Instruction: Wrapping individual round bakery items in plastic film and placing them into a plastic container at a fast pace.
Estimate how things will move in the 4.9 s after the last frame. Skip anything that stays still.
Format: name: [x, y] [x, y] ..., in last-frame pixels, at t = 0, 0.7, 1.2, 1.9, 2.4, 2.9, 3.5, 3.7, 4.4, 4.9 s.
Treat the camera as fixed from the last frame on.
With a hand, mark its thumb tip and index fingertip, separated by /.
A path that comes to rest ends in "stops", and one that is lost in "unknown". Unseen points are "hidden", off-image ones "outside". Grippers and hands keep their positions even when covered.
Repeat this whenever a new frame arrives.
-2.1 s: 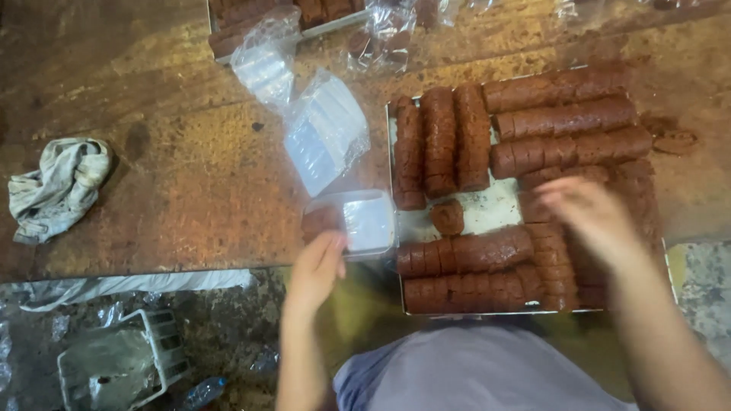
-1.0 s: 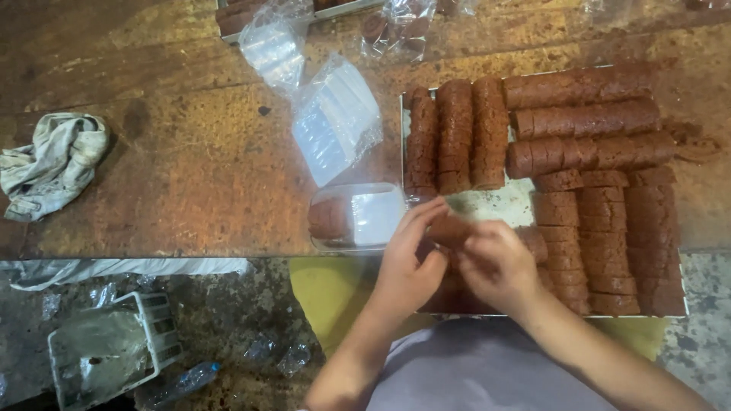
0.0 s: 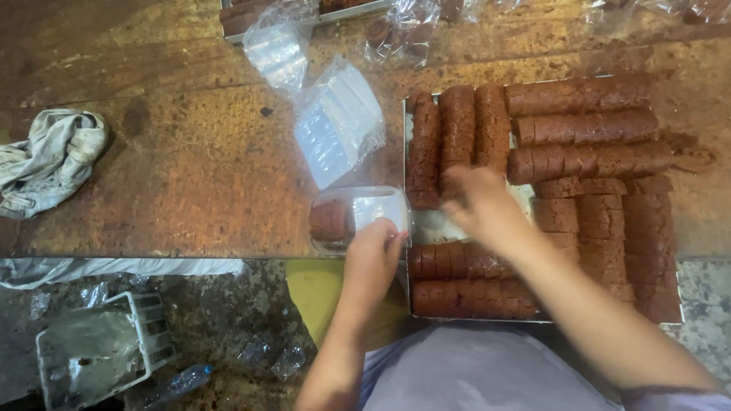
round chocolate cake slice: [424, 201] [451, 235] [532, 175] hidden hidden hidden hidden hidden hidden hidden
round chocolate cake slice: [490, 188] [490, 188] [490, 188] [484, 209] [469, 242] [458, 242] [458, 249] [459, 252] hidden hidden
round chocolate cake slice: [456, 191] [456, 191] [456, 191] [456, 191] [456, 191] [456, 191] [456, 191] [456, 191] [456, 191] [446, 221]
clear plastic wrapper: [379, 213] [430, 200] [525, 172] hidden hidden hidden hidden hidden hidden hidden
clear plastic wrapper: hidden hidden hidden hidden [380, 213] [392, 216] [436, 216] [444, 223] hidden hidden
clear plastic wrapper: hidden hidden hidden hidden hidden hidden hidden hidden [380, 213] [417, 231]
left hand: [400, 233]/[397, 238] [429, 240]/[442, 212] [437, 251]/[440, 248] [409, 242]/[418, 221] [399, 230]/[397, 230] [405, 248]/[413, 215] [443, 257]/[449, 220] [449, 258]/[451, 229] [399, 232]/[400, 231] [427, 252]/[436, 221]
right hand: [451, 208]/[454, 173] [447, 253]/[441, 225] [535, 207]/[539, 185] [486, 221]/[509, 193] [471, 261]/[479, 225] [462, 261]/[472, 232] [462, 274]/[449, 262] [468, 268]/[457, 261] [483, 199]/[480, 168] [446, 239]/[463, 212]

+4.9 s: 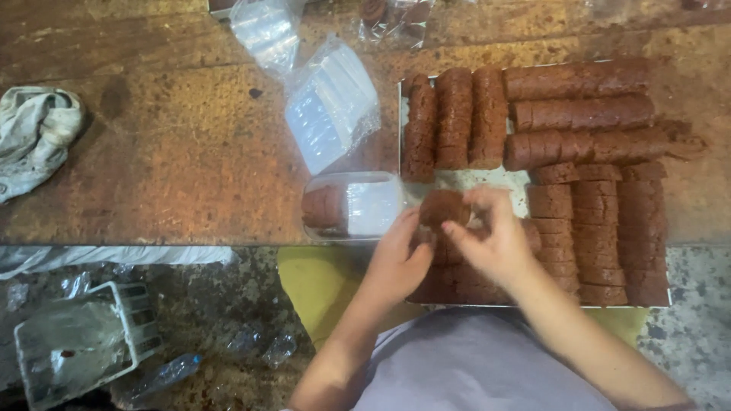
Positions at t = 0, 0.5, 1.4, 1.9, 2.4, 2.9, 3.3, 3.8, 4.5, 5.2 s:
round chocolate cake slice: [443, 209] [459, 226] hidden hidden hidden hidden hidden hidden hidden hidden
round chocolate cake slice: [418, 176] [418, 176] [426, 195] [441, 236] [454, 230] hidden hidden hidden hidden hidden
round chocolate cake slice: [487, 163] [487, 163] [487, 163] [487, 163] [487, 163] [482, 164] [458, 192] [453, 217] hidden hidden
round chocolate cake slice: [451, 163] [451, 163] [451, 163] [451, 163] [451, 163] [451, 163] [451, 163] [451, 163] [450, 177] [420, 215]
clear plastic wrapper: [413, 219] [453, 216] hidden hidden hidden hidden hidden hidden hidden hidden
clear plastic wrapper: hidden hidden [386, 204] [420, 203] [441, 219] hidden hidden hidden hidden hidden
clear plastic wrapper: hidden hidden hidden hidden hidden [374, 204] [390, 202] [445, 205] hidden hidden
clear plastic wrapper: hidden hidden hidden hidden hidden hidden hidden hidden [373, 204] [384, 181]
left hand: [424, 240]/[434, 209] [469, 266]/[485, 249] [394, 229]/[406, 202] [426, 240]/[437, 201] [459, 263]/[479, 241] [402, 221]/[396, 223] [398, 232]/[406, 201] [461, 252]/[481, 234] [386, 213]/[389, 213] [408, 227]/[409, 184]
right hand: [442, 227]/[461, 200] [465, 225]/[466, 193] [430, 212]/[440, 181] [444, 252]/[432, 227] [471, 233]/[463, 203] [482, 186]/[485, 158] [463, 209]/[483, 177] [465, 227]/[462, 183] [457, 197]/[457, 169] [445, 254]/[428, 228]

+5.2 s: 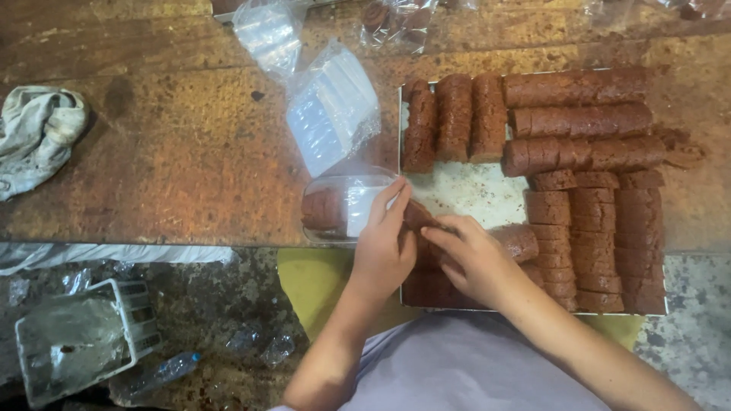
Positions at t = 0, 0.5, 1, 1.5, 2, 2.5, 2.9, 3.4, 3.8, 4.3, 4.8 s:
round chocolate cake slice: [418, 217] [441, 215] [454, 234] [491, 204] hidden hidden hidden hidden hidden hidden hidden
broken chocolate cake slice: [418, 166] [418, 166] [418, 166] [418, 166] [418, 166] [416, 170] [419, 207] [418, 212] [437, 172] [444, 175] [444, 175]
clear plastic wrapper: [383, 183] [427, 172] [433, 189] [488, 192] hidden hidden hidden hidden hidden hidden hidden
clear plastic wrapper: hidden hidden hidden hidden [370, 205] [372, 202] [390, 176] [378, 168] [357, 191] [356, 207] [351, 211]
left hand: [406, 229]/[408, 186] [430, 227]/[442, 194] [432, 229]/[446, 210] [482, 295]/[504, 264] [392, 221]/[390, 217] [387, 219]/[387, 208] [402, 220]/[415, 184] [399, 202]/[402, 174] [349, 204]/[362, 187] [339, 215]/[354, 202] [331, 222]/[346, 210]
right hand: [442, 256]/[426, 230] [462, 247]/[439, 222] [469, 255]/[449, 243] [487, 229]/[500, 201] [559, 151]/[599, 109] [423, 186]/[426, 168] [425, 231]/[423, 218] [444, 211]/[437, 192] [438, 205]/[439, 182] [419, 227]/[417, 199] [459, 212]/[458, 197]

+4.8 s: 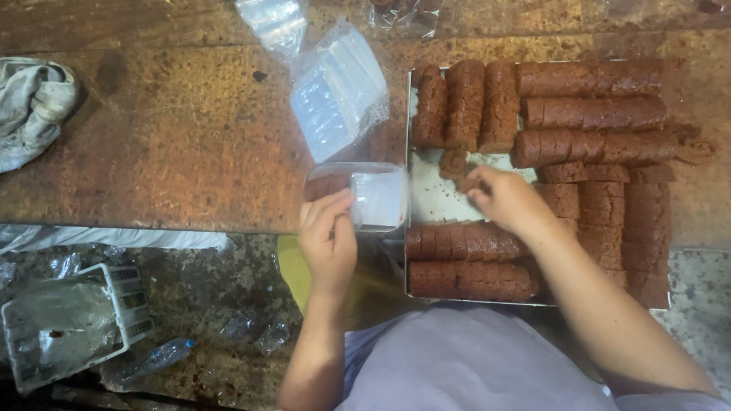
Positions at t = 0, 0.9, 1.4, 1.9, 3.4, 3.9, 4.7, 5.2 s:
broken chocolate cake slice: [453, 164] [454, 165] [455, 164] [451, 163] [440, 220] [459, 229] hidden hidden
round chocolate cake slice: [413, 242] [413, 242] [413, 242] [413, 242] hidden hidden [421, 243] [468, 172]
clear plastic wrapper: [360, 200] [356, 205] [352, 205] [353, 206] [418, 194] [458, 220] hidden hidden
left hand: [339, 211]/[355, 199] [337, 221]/[353, 207] [329, 227]/[344, 211] [329, 228]/[346, 213] [429, 238]/[434, 195] [446, 243]/[462, 209] [397, 215]/[394, 207] [396, 212]/[394, 204]
right hand: [467, 203]/[465, 187] [468, 176]/[473, 170] [460, 187]/[476, 158] [445, 182]/[463, 155] [448, 243]/[439, 208] [458, 227]/[460, 210] [435, 238]/[425, 212] [464, 192]/[478, 148]

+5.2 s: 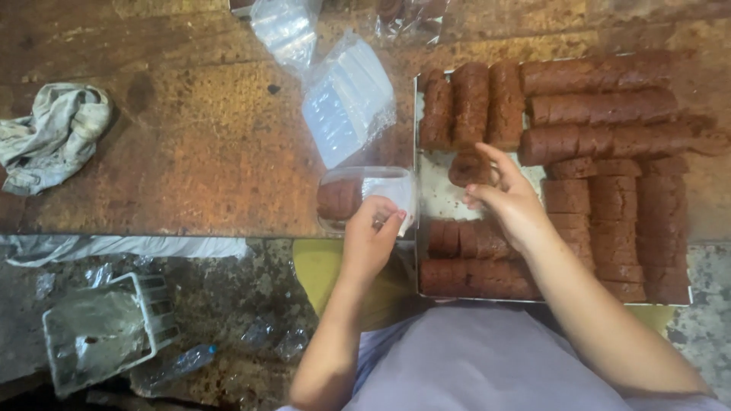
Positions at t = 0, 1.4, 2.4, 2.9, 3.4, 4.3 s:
round chocolate cake slice: [436, 239] [439, 238] [472, 216] hidden hidden hidden
clear plastic wrapper: hidden [388, 197] [470, 210] hidden hidden hidden
clear plastic wrapper: hidden hidden hidden [388, 196] [417, 187] hidden
left hand: [402, 212]/[400, 205] [409, 209]/[408, 209] [443, 234]/[459, 223] [399, 213]/[400, 205] [421, 218]/[432, 184] [402, 214]/[406, 212]
right hand: [467, 190]/[481, 147] [441, 241]/[426, 215] [479, 193]/[473, 167] [442, 220]/[437, 201] [440, 238]/[438, 216] [452, 224]/[446, 208]

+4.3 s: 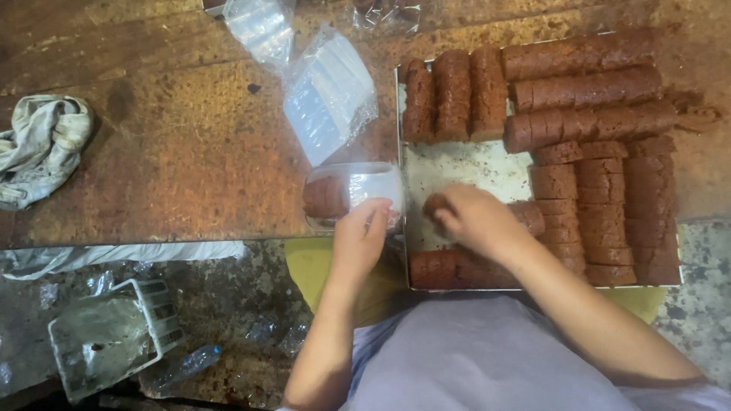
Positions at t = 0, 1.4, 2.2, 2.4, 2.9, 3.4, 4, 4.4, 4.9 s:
round chocolate cake slice: [437, 209] [519, 129] hidden hidden hidden hidden hidden hidden hidden
round chocolate cake slice: hidden [462, 229] [449, 224] [436, 193] [433, 189] hidden hidden hidden hidden
round chocolate cake slice: hidden hidden hidden hidden hidden [465, 228] [433, 209] [484, 198] hidden
clear plastic wrapper: [375, 193] [519, 123] hidden hidden hidden hidden hidden hidden hidden
clear plastic wrapper: hidden hidden [377, 195] [400, 196] [433, 185] hidden hidden hidden hidden
clear plastic wrapper: hidden hidden hidden hidden hidden [375, 192] [405, 187] [481, 202] hidden
left hand: [389, 210]/[393, 208] [406, 223]/[415, 206] [386, 211]/[401, 190] [406, 229]/[422, 191] [446, 229]/[452, 199] [396, 204]/[387, 204] [414, 217]/[426, 184] [445, 240]/[462, 226] [387, 205]/[389, 203]
right hand: [439, 217]/[433, 201] [512, 182]/[519, 143] [450, 231]/[447, 210] [444, 209]/[452, 175] [456, 225]/[467, 161] [501, 214]/[455, 190] [441, 232]/[437, 210] [485, 196]/[482, 170] [484, 229]/[481, 216]

